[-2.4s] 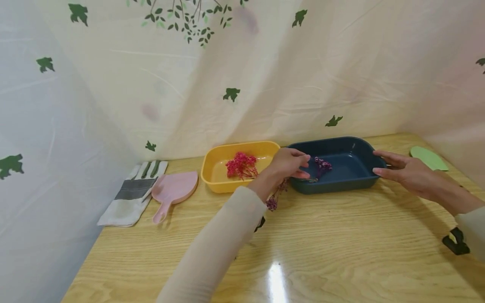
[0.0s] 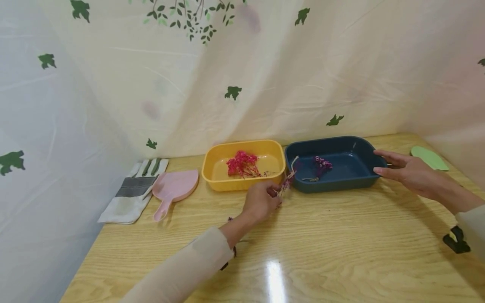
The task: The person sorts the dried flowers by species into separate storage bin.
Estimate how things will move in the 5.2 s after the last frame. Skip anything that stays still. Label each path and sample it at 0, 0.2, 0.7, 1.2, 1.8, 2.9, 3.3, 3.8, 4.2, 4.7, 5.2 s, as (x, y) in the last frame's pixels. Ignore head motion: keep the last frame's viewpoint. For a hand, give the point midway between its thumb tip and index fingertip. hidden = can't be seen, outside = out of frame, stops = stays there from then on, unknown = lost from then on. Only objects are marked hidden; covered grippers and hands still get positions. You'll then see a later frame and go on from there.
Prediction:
long purple dried flower sprig: (286, 183) (292, 175) (305, 158) (313, 155) (315, 169) stops
short purple dried flower sprig: (233, 240) (233, 240) (233, 240) (233, 240) (233, 240) (233, 240) (233, 240) (229, 237) (233, 239) (239, 215) (261, 190)
left hand: (283, 195) (287, 189) (303, 174) (314, 162) (312, 163) (239, 228) (232, 230) (227, 240) (231, 241) (240, 216) (264, 194)

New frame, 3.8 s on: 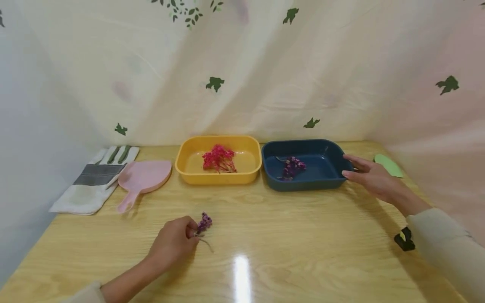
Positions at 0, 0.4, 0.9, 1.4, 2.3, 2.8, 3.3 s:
short purple dried flower sprig: (203, 226) (209, 227) (217, 201) (241, 178) (282, 151) (281, 154) (284, 166)
left hand: (198, 235) (202, 236) (214, 210) (239, 189) (283, 158) stops

